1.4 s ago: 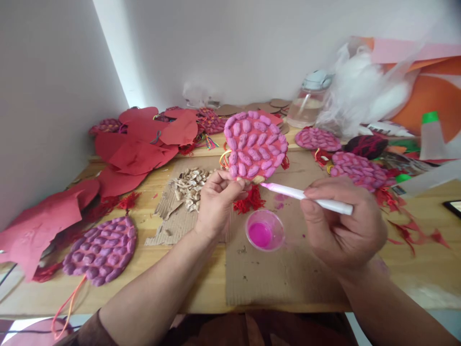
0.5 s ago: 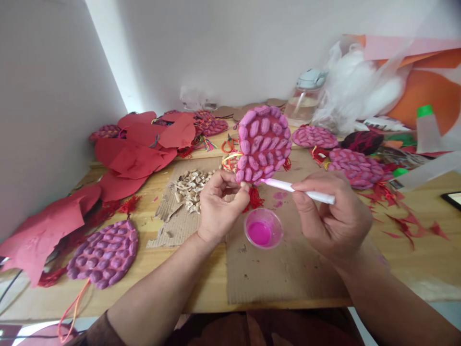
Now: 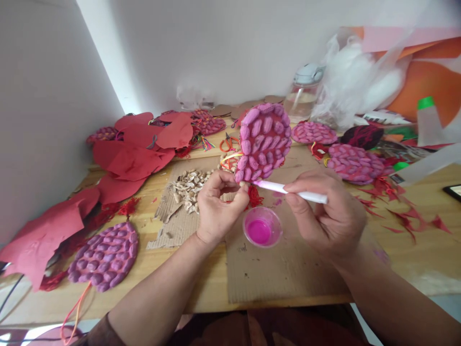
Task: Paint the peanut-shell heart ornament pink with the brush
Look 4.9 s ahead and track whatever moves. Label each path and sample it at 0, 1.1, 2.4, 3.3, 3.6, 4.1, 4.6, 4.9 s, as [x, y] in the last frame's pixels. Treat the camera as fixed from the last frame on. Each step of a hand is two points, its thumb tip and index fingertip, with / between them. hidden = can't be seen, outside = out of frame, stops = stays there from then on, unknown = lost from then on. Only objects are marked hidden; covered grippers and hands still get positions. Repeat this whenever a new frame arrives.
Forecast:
pink peanut-shell heart ornament: [264, 142] [249, 146] [248, 154] [247, 154] [250, 152] [246, 154] stops
white pen-style brush: [290, 190] [284, 195] [276, 200] [280, 200] [279, 199] [286, 191] [287, 187] [294, 186]
left hand: [248, 186]/[240, 185] [243, 180]/[230, 181] [245, 180]/[233, 185] stops
right hand: [288, 197]/[290, 191] [279, 199]/[280, 197] [272, 203]/[273, 202] [274, 204]/[275, 202] [276, 201]/[277, 199] [284, 196]/[283, 189] [286, 190]/[288, 183] [289, 191]/[290, 184]

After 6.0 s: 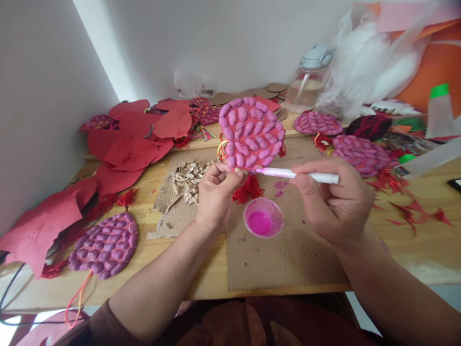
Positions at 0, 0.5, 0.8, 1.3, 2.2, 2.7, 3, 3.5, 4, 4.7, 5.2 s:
pink peanut-shell heart ornament: [251, 134] [243, 132] [241, 132] [240, 132] [253, 132] [264, 126] [265, 125] [267, 127] [270, 129] [265, 127] [264, 124]
white pen-style brush: [296, 174] [294, 195] [272, 216] [266, 212] [312, 172] [303, 174] [302, 173] [297, 178] [292, 181] [306, 172] [303, 173]
left hand: [247, 170]/[233, 174] [241, 168]/[228, 171] [237, 166]/[226, 170] [237, 165]/[226, 169] [244, 169]/[231, 171] [248, 173]/[237, 173] [247, 174]/[237, 173] [249, 174]/[239, 174] stops
right hand: [297, 178]/[298, 170] [300, 191]/[289, 194] [270, 217]/[268, 219] [262, 215]/[265, 215] [322, 170]/[314, 168] [308, 179]/[303, 171] [307, 177]/[304, 170] [299, 185]/[295, 176] [293, 188]/[291, 183] [307, 178]/[303, 171] [306, 181]/[303, 172]

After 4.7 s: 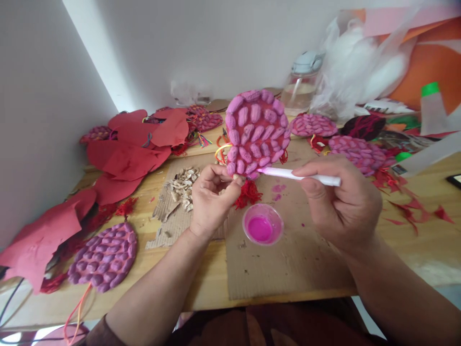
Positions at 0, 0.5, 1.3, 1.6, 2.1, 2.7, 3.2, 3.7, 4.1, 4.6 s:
pink peanut-shell heart ornament: [257, 133] [256, 130] [249, 130] [249, 129] [253, 132] [251, 131] [238, 133] [242, 132] [241, 134] [237, 137]
left hand: [244, 178]/[231, 178] [246, 179]/[231, 177] [240, 177]/[228, 176] [239, 176]/[227, 175] [242, 177]/[228, 176] [241, 177]/[227, 175] [235, 172]/[223, 174] [237, 173]/[224, 176] [236, 174]/[226, 175] [233, 172]/[226, 175]

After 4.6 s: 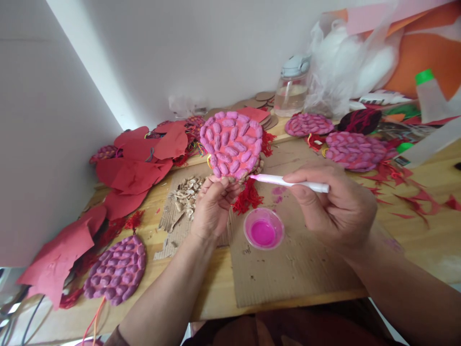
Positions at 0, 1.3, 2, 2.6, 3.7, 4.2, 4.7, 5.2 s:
pink peanut-shell heart ornament: [231, 145] [235, 148] [235, 151] [235, 154] [223, 150] [218, 145] [206, 151] [202, 166]
white pen-style brush: [290, 183] [286, 179] [287, 180] [284, 180] [290, 179] [281, 177] [280, 171] [295, 175]
left hand: [231, 179]/[224, 182] [231, 180]/[227, 183] [233, 180]/[228, 184] [231, 181]/[231, 183] [224, 177]/[221, 182] [220, 176]/[213, 180] [211, 183]/[206, 185] [208, 198]/[204, 201]
right hand: [292, 188]/[289, 180] [292, 184]/[289, 175] [287, 189]/[285, 180] [287, 187]/[283, 177] [305, 173]/[297, 171] [297, 162]/[288, 169] [302, 149]/[292, 165] [319, 153]/[297, 163]

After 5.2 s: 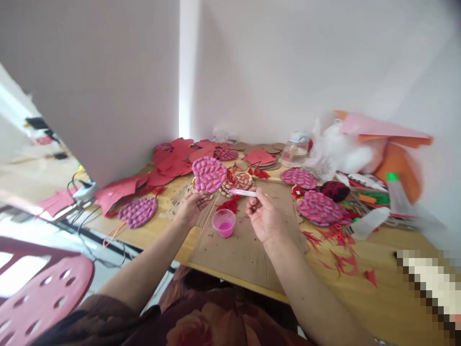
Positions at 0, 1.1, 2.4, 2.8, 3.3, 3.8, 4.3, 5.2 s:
pink peanut-shell heart ornament: [209, 174] [224, 171] [224, 174] [224, 174] [226, 175] stops
white pen-style brush: [244, 193] [220, 217] [236, 239] [236, 239] [236, 239] [236, 239] [242, 246] [231, 238]
clear plastic cup of pink paint: [224, 223] [224, 223] [224, 223] [240, 238] [236, 234] stops
left hand: [204, 193]/[201, 194] [217, 189]/[213, 190] [216, 193]/[214, 193] [216, 193]/[213, 194] [217, 195]/[214, 195] stops
right hand: [256, 186]/[254, 191] [220, 216]/[220, 217] [233, 243]/[250, 217] [240, 255]/[249, 229] [238, 248]/[243, 223] [237, 247]/[243, 223] [247, 255]/[256, 250] [228, 248]/[240, 222]

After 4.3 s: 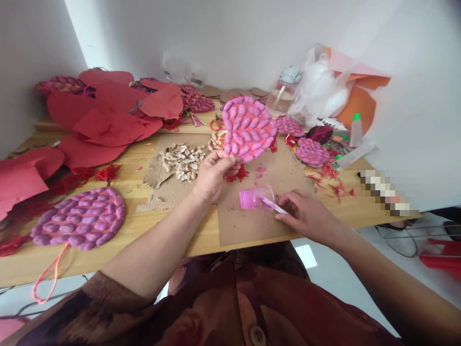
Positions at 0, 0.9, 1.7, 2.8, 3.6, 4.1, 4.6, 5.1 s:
pink peanut-shell heart ornament: [249, 128] [248, 128] [235, 125] [235, 122] [237, 117] [238, 118] [235, 119] [235, 126]
white pen-style brush: [274, 206] [268, 203] [246, 190] [247, 183] [254, 175] [251, 178] [284, 147] [275, 150]
clear plastic cup of pink paint: [256, 198] [256, 199] [243, 190] stops
left hand: [239, 158]/[229, 159] [239, 158]/[230, 160] [232, 151]/[224, 156] [230, 151]/[226, 154] [230, 147]/[221, 154] [230, 150]/[222, 154] [228, 148]/[223, 152] [228, 151]/[227, 155]
right hand: [277, 212]/[280, 205] [262, 213]/[259, 183] [252, 196]/[244, 174] [245, 186]/[246, 184] [255, 180]/[255, 182] [251, 185]/[250, 186] [290, 152]/[286, 150] [279, 157]/[277, 151]

